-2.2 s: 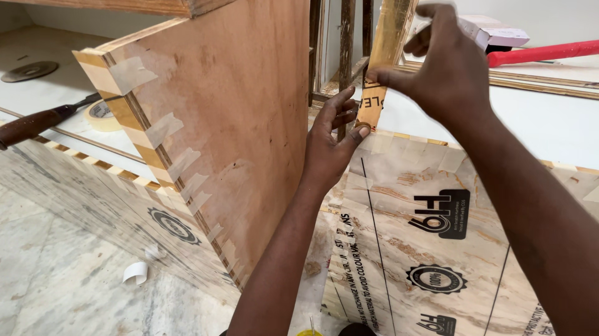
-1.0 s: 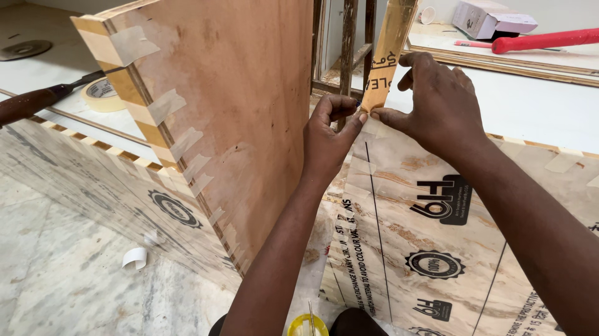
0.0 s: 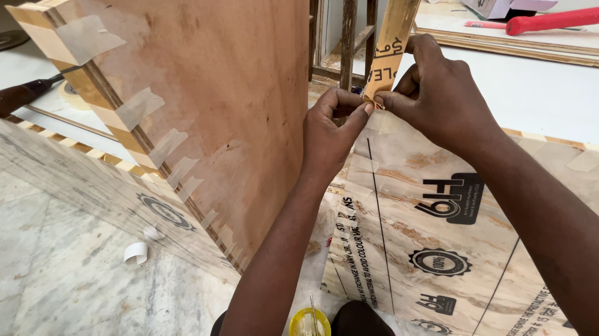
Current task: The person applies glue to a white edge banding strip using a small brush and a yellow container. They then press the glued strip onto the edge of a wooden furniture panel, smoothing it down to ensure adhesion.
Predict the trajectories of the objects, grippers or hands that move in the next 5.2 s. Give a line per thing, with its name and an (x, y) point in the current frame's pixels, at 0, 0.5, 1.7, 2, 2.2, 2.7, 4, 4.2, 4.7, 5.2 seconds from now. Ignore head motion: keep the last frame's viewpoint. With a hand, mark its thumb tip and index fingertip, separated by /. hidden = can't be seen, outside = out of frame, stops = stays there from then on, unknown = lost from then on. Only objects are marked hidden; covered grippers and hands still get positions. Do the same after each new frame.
gold edge banding strip with black lettering: (390, 45) (392, 44) (370, 40) (370, 39) (371, 41) (378, 37) (394, 16) (394, 16) (395, 15) (403, 4)
left hand: (368, 105)/(362, 107) (368, 105)/(363, 106) (369, 100)/(357, 85) (370, 100)/(358, 84) (370, 101)/(358, 84) (372, 104)/(356, 71) (377, 109)/(364, 66) (376, 110)/(364, 67) (377, 109)/(365, 67) (383, 13)/outside
right hand: (384, 100)/(406, 50) (387, 107)/(406, 51) (407, 140)/(382, 102) (409, 139)/(382, 105) (414, 135)/(383, 105) (392, 89)/(406, 69) outside outside outside outside

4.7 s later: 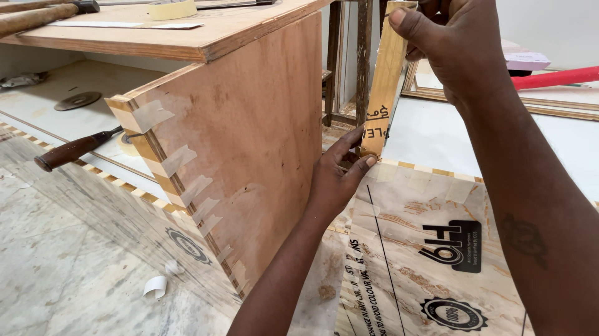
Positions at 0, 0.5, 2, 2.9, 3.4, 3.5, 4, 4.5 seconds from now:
left hand: (374, 159)/(365, 124) (375, 86)/(373, 57) (376, 94)/(372, 74) (373, 67)/(373, 69) (399, 37)/(386, 30) (401, 40)/(387, 32) (392, 55)/(381, 43) (373, 129)/(367, 111)
right hand: (391, 15)/(405, 11) (398, 14)/(412, 11) (383, 104)/(399, 89) (392, 56)/(407, 47) outside/(398, 4) outside/(401, 5) (393, 12)/(407, 26) (381, 119)/(402, 108)

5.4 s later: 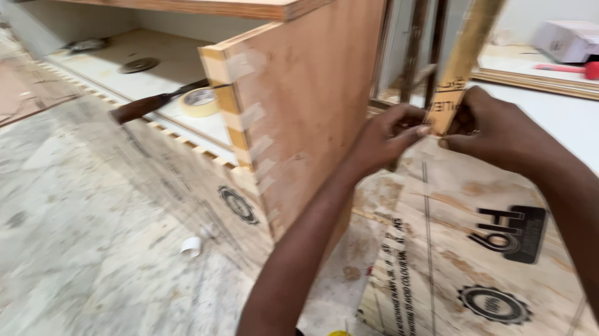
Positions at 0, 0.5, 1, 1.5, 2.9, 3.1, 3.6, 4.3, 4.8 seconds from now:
left hand: (428, 131)/(428, 115) (432, 133)/(426, 121) (430, 126)/(427, 111) (501, 3)/outside outside outside outside (477, 46)/outside (476, 49)/outside
right hand: (441, 141)/(463, 113) (444, 144)/(466, 124) (433, 139)/(459, 120) (431, 142)/(454, 124) (429, 141)/(450, 126) (430, 140)/(450, 126) (430, 141)/(452, 126) (517, 12)/outside (517, 39)/(503, 12)

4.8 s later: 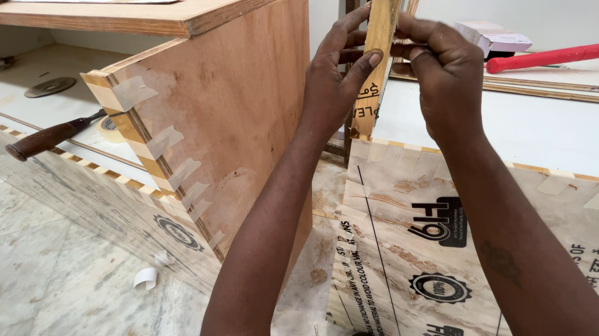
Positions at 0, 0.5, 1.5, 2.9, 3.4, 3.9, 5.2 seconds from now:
gold edge banding strip with black lettering: (376, 69) (369, 74) (365, 72) stops
left hand: (382, 56)/(366, 10) (382, 7)/(367, 12) outside/(367, 18) unknown
right hand: (414, 46)/(396, 22) (370, 108)/(396, 65) (361, 131)/(378, 88) (374, 130)/(384, 80) (373, 131)/(386, 84) (374, 131)/(387, 86) (411, 54)/(423, 6)

